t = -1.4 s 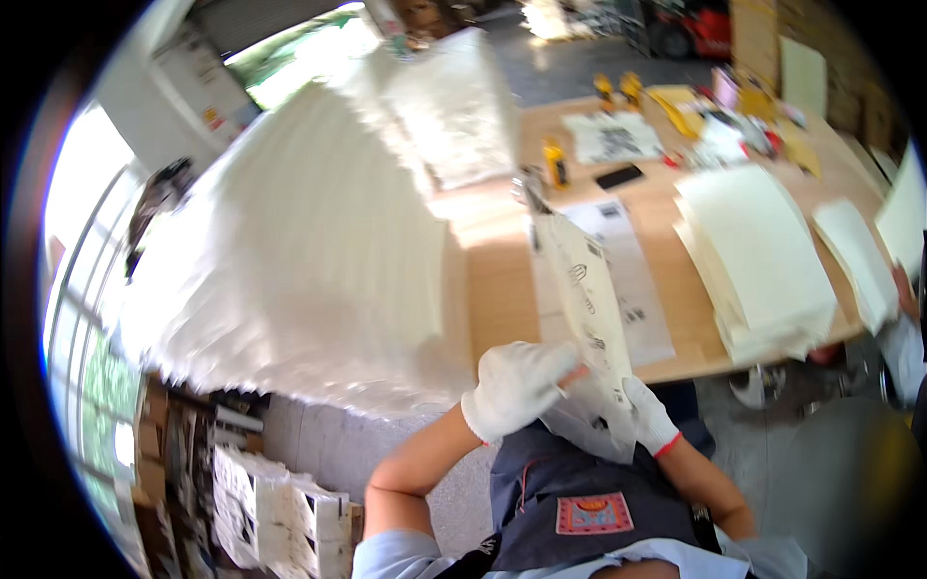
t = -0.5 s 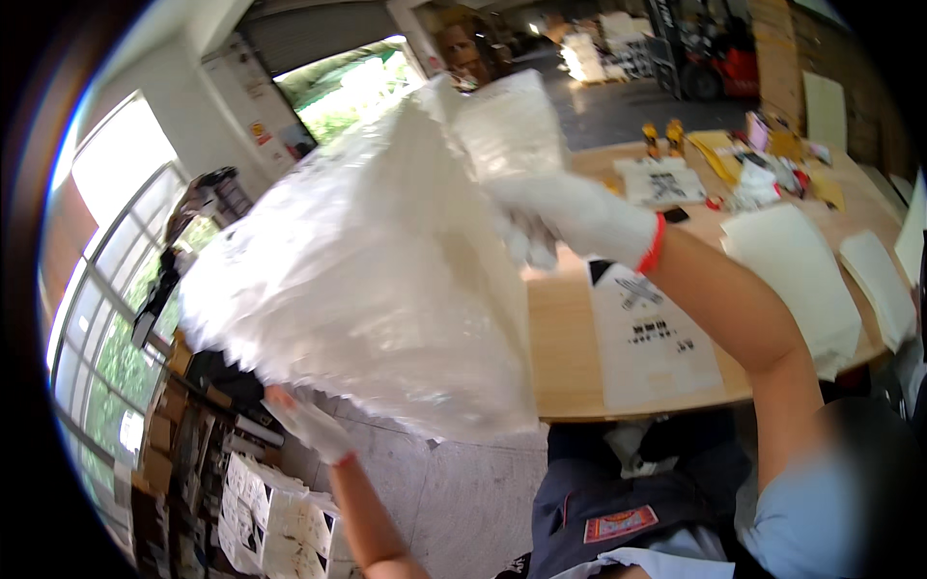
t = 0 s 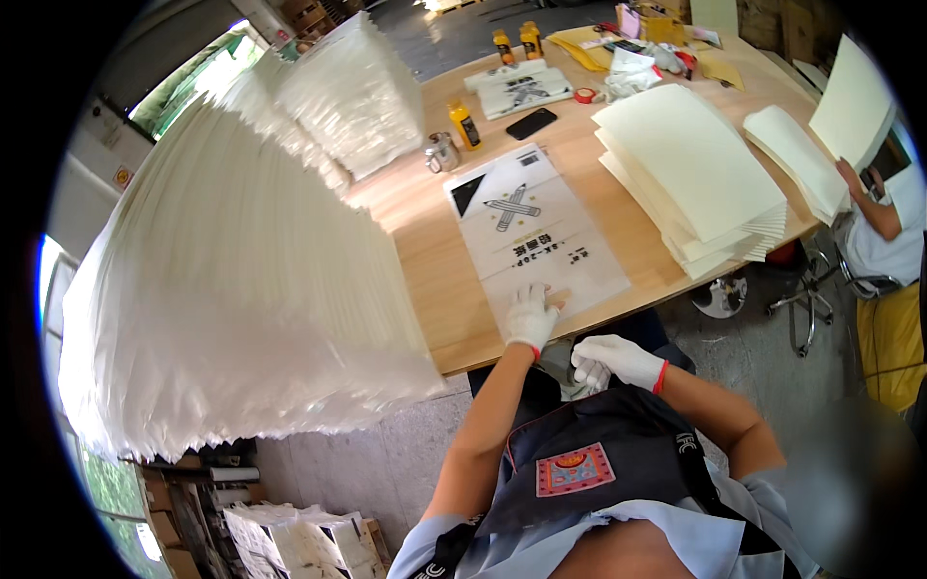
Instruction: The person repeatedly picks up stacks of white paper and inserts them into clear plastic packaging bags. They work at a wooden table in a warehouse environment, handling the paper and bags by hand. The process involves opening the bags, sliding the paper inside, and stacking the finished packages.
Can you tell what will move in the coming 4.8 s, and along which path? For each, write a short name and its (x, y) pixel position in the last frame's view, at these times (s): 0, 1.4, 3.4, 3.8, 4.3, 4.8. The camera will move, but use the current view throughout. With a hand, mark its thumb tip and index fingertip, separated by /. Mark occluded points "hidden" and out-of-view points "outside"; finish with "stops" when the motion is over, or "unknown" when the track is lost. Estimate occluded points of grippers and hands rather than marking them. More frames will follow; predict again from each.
clear printed plastic bag: (533, 239) (544, 237) (553, 264) (518, 288) (562, 235) (557, 269)
stack of white paper sheets: (688, 159) (688, 159) (662, 246) (613, 301) (585, 260) (576, 315)
left hand: (555, 307)/(546, 291) (565, 260)/(574, 238) (538, 227)/(544, 207) (591, 350)/(594, 305) (628, 304)/(648, 288) (533, 370)/(529, 365)
right hand: (582, 346)/(581, 363) (596, 278)/(594, 284) (687, 313)/(686, 297) (649, 328)/(654, 321) (583, 311)/(581, 289) (641, 317)/(648, 309)

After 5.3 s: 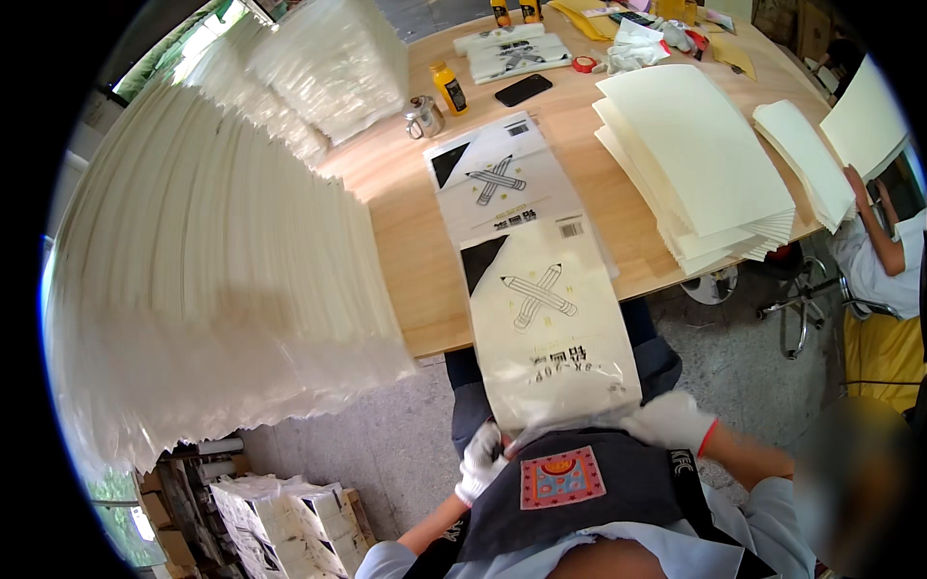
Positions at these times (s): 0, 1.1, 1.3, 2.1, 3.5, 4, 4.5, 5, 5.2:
clear printed plastic bag: (547, 321) (519, 268) (534, 272) (509, 226) hidden hidden hidden hidden hidden
stack of white paper sheets: (550, 333) (520, 259) (534, 260) (508, 208) hidden hidden hidden hidden hidden
clear printed plastic bag: (504, 188) (504, 188) (504, 188) (504, 188) (504, 188) (564, 215) (569, 214) (593, 225) (628, 250)
left hand: (520, 435)/(508, 445) (560, 402)/(571, 390) (489, 386)/(497, 378) (495, 325)/(476, 296) (498, 299)/(476, 281) (552, 276)/(540, 266) (543, 267)/(541, 264) (510, 223)/(512, 218) (502, 210)/(500, 198)
right hand: (633, 422)/(646, 426) (572, 304)/(563, 302) (600, 297)/(590, 294) (585, 280)/(563, 277) (573, 343)/(565, 357) (577, 345)/(570, 358) (578, 346)/(571, 359) (564, 254)/(562, 263) (604, 288)/(612, 311)

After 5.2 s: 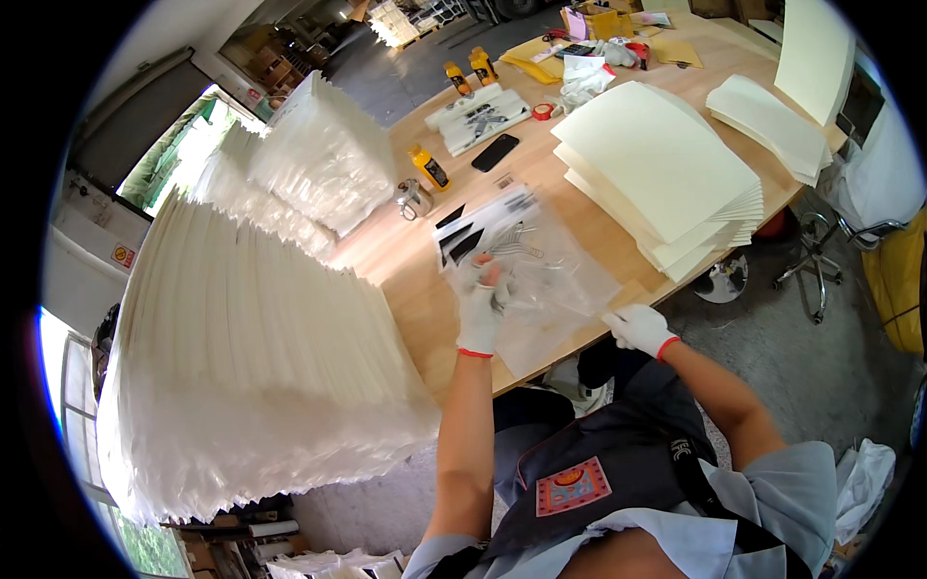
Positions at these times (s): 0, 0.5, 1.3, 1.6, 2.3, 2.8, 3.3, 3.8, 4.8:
clear printed plastic bag: (536, 282) (582, 284) (537, 282) (535, 279) (523, 300) (454, 318) (492, 288) (524, 316) (531, 325)
stack of white paper sheets: (655, 159) (655, 159) (658, 159) (653, 186) (633, 259) (574, 305) (545, 289) (552, 333) (534, 318)
left hand: (492, 270)/(488, 259) (646, 376)/(675, 359) (599, 314)/(603, 303) (617, 263)/(626, 256) (630, 334)/(613, 277) (551, 345)/(548, 301) (592, 347)/(605, 331) (584, 402)/(585, 388) (492, 410)/(487, 417)
right hand: (602, 316)/(616, 335) (560, 314)/(565, 308) (678, 238)/(673, 224) (665, 268)/(664, 254) (640, 294)/(638, 282) (627, 332)/(631, 321) (562, 330)/(559, 313) (628, 337)/(624, 321) (642, 398)/(644, 403)

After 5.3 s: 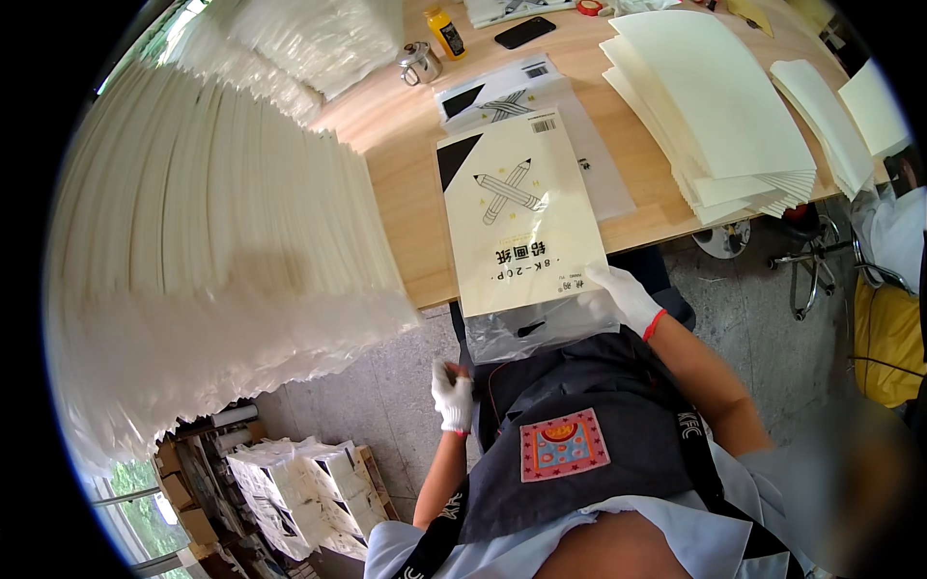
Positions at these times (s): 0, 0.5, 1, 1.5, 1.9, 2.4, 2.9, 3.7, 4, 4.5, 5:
clear printed plastic bag: (521, 232) (530, 210) (125, 188) (58, 274) hidden hidden hidden hidden hidden hidden hidden
stack of white paper sheets: (519, 214) (527, 194) (93, 146) (58, 265) hidden hidden hidden hidden hidden hidden hidden
clear printed plastic bag: (519, 101) (519, 101) (519, 101) (519, 101) (519, 101) (536, 149) (550, 143) (628, 192) (587, 179) (580, 166) (556, 147)
stack of white paper sheets: (710, 98) (710, 98) (710, 98) (710, 98) (710, 98) (710, 98) (710, 98) (710, 98) (710, 98) (730, 95) (660, 182)
left hand: (464, 367)/(459, 369) (490, 263)/(492, 249) (96, 475)/(98, 473) (155, 409)/(148, 406) (501, 281)/(491, 270) (530, 206)/(529, 200) (547, 191)/(546, 194) (663, 290)/(690, 277) (616, 243)/(617, 229) (614, 216)/(618, 207) (572, 183)/(581, 176)
right hand: (590, 274)/(580, 280) (624, 257)/(607, 260) (338, 15)/(313, 28) (100, 135)/(142, 153) (537, 261)/(537, 278) (596, 294)/(593, 308) (565, 202)/(559, 217) (585, 221)/(584, 204) (631, 233)/(619, 218) (723, 178)/(720, 161) (723, 233)/(725, 203)

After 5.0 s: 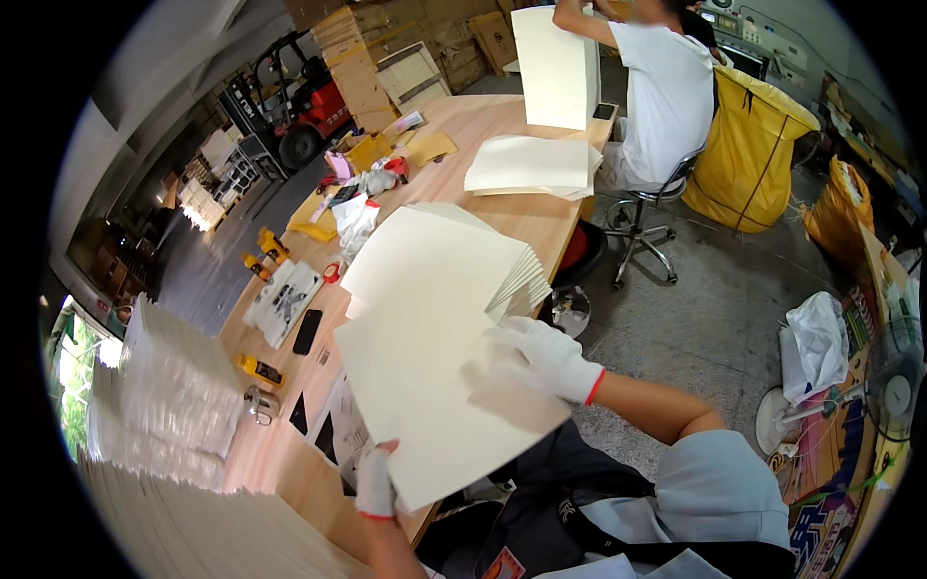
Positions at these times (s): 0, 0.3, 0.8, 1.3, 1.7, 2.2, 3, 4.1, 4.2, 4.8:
clear printed plastic bag: (348, 441) (382, 457) (339, 466) (353, 437) (380, 467) (433, 489) (419, 480) (195, 560) (172, 577) hidden
stack of white paper sheets: (442, 384) (433, 377) (401, 428) (420, 432) (408, 466) (445, 491) (414, 472) (144, 517) (129, 540) hidden
left hand: (394, 436)/(398, 424) (464, 448)/(435, 425) (302, 469)/(295, 436) (472, 483)/(471, 456) (467, 477)/(462, 468) (473, 565)/(475, 570) (443, 577)/outside unknown
right hand: (493, 379)/(483, 356) (451, 417)/(444, 390) (485, 428)/(482, 413) (445, 434)/(437, 425) (481, 474)/(461, 465) (555, 477)/(558, 468) (482, 469)/(483, 476) (265, 481)/(261, 484) (219, 479)/(220, 483) (181, 522)/(220, 540)

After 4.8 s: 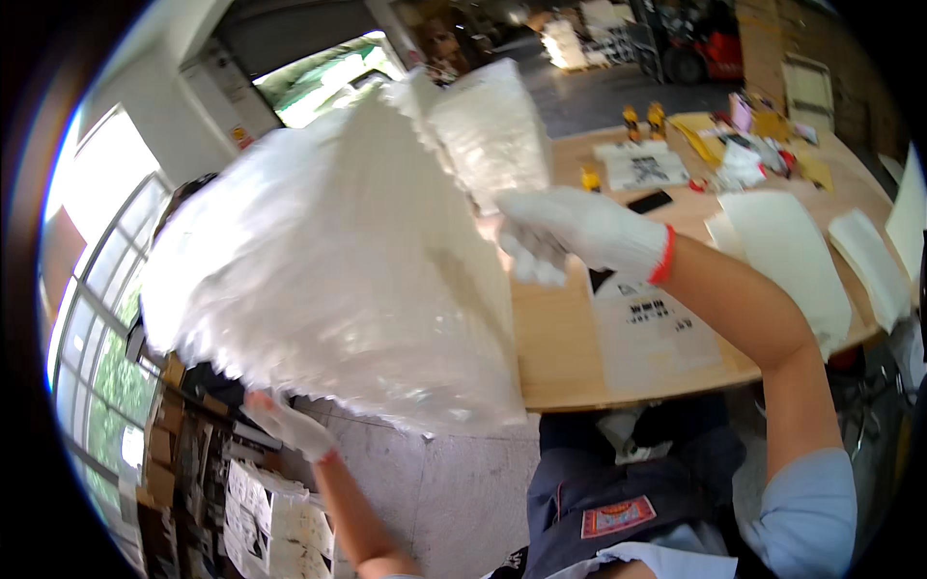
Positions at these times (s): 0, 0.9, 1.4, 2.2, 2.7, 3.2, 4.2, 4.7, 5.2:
clear printed plastic bag: (655, 326) (707, 291) (737, 284) (780, 279) (784, 275) (721, 302) (682, 286) (675, 282) (686, 285)
stack of white paper sheets: (782, 253) (782, 253) (782, 253) (782, 253) (787, 256) (741, 332) (691, 344) (654, 338) (729, 335)
left hand: (264, 396)/(251, 388) (650, 343)/(646, 347) (635, 287)/(637, 278) (691, 363)/(693, 356) (702, 363)/(706, 354) (690, 339)/(693, 338) (601, 276)/(608, 251) (620, 346)/(633, 323) (603, 319)/(611, 303)
right hand: (505, 196)/(513, 244) (694, 395)/(687, 408) (689, 368)/(694, 380) (711, 378)/(709, 369) (779, 320)/(780, 307) (790, 366)/(807, 344) (744, 387)/(752, 378) (681, 345)/(657, 341) (746, 371)/(741, 361)

